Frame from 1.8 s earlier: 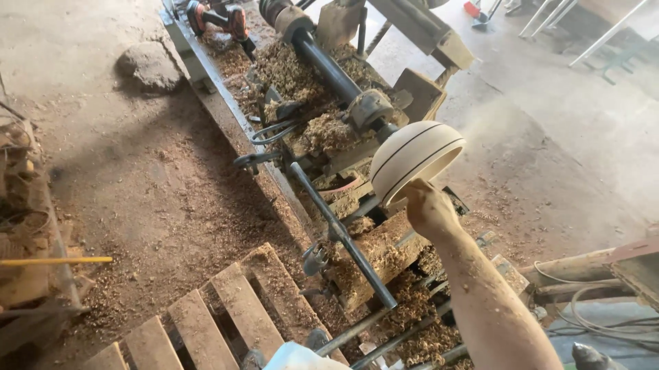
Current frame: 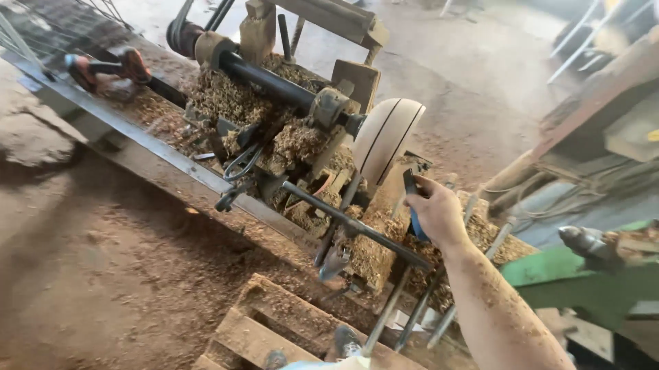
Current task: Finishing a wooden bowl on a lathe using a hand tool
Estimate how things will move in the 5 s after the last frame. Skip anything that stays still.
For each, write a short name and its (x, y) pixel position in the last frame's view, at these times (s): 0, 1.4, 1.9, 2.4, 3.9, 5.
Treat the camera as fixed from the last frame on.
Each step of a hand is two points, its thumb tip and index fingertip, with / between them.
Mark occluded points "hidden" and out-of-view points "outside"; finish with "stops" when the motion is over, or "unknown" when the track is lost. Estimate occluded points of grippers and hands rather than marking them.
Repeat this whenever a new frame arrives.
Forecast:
blue sandpaper strip: (414, 206) (355, 214) (362, 210) (477, 231) (405, 161) (401, 159)
right hand: (399, 203)/(405, 182) (344, 204)/(360, 180) (353, 198)/(372, 175) (478, 225)/(490, 200) (415, 156)/(408, 155) (409, 152)/(407, 153)

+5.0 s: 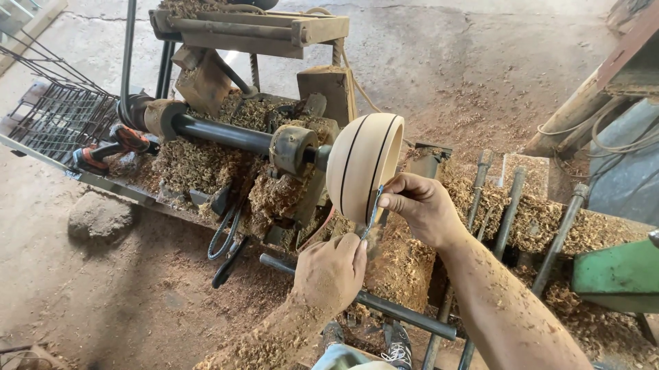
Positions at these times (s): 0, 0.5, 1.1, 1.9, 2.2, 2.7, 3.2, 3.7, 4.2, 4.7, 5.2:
blue sandpaper strip: (374, 212) (374, 212) (373, 212) (373, 213) (374, 214) (389, 223) (373, 229) (376, 226) (387, 241) (389, 215) (382, 209)
left hand: (365, 242)/(355, 257) (365, 243)/(356, 257) (365, 242)/(357, 257) (364, 242)/(356, 256) (364, 243)/(358, 255) (373, 250)/(362, 263) (369, 247)/(355, 258) (370, 246)/(356, 256) (398, 249)/(378, 269) (401, 268)/(379, 283) (388, 261)/(382, 272)
right hand: (379, 203)/(380, 202) (381, 203)/(383, 201) (382, 202)/(382, 202) (381, 202)/(380, 203) (380, 204)/(381, 201) (400, 212)/(398, 209) (379, 242)/(381, 216) (375, 247)/(380, 217) (390, 237)/(385, 216) (388, 223)/(375, 205) (393, 223)/(373, 199)

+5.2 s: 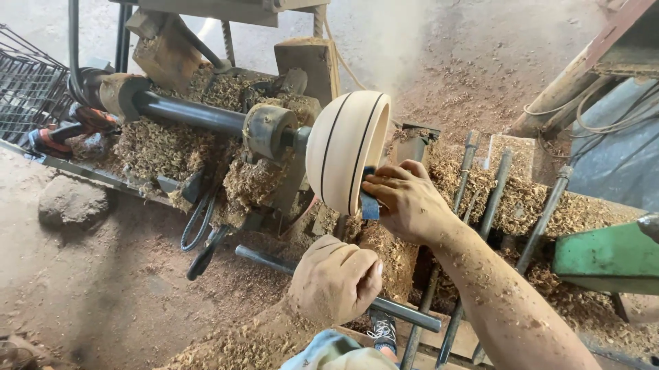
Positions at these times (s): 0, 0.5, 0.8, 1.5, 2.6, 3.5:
blue sandpaper strip: (369, 197) (364, 195) (362, 192) (369, 192) (373, 182) (359, 191)
left hand: (375, 258)/(368, 270) (372, 257)/(372, 264) (376, 256)/(376, 264) (404, 259)/(399, 263) (413, 257)/(405, 259) (383, 256)/(382, 266)
right hand: (381, 212)/(359, 186) (365, 213)/(353, 187) (363, 208)/(349, 183) (362, 197)/(345, 171) (361, 183)/(350, 162) (354, 198)/(349, 180)

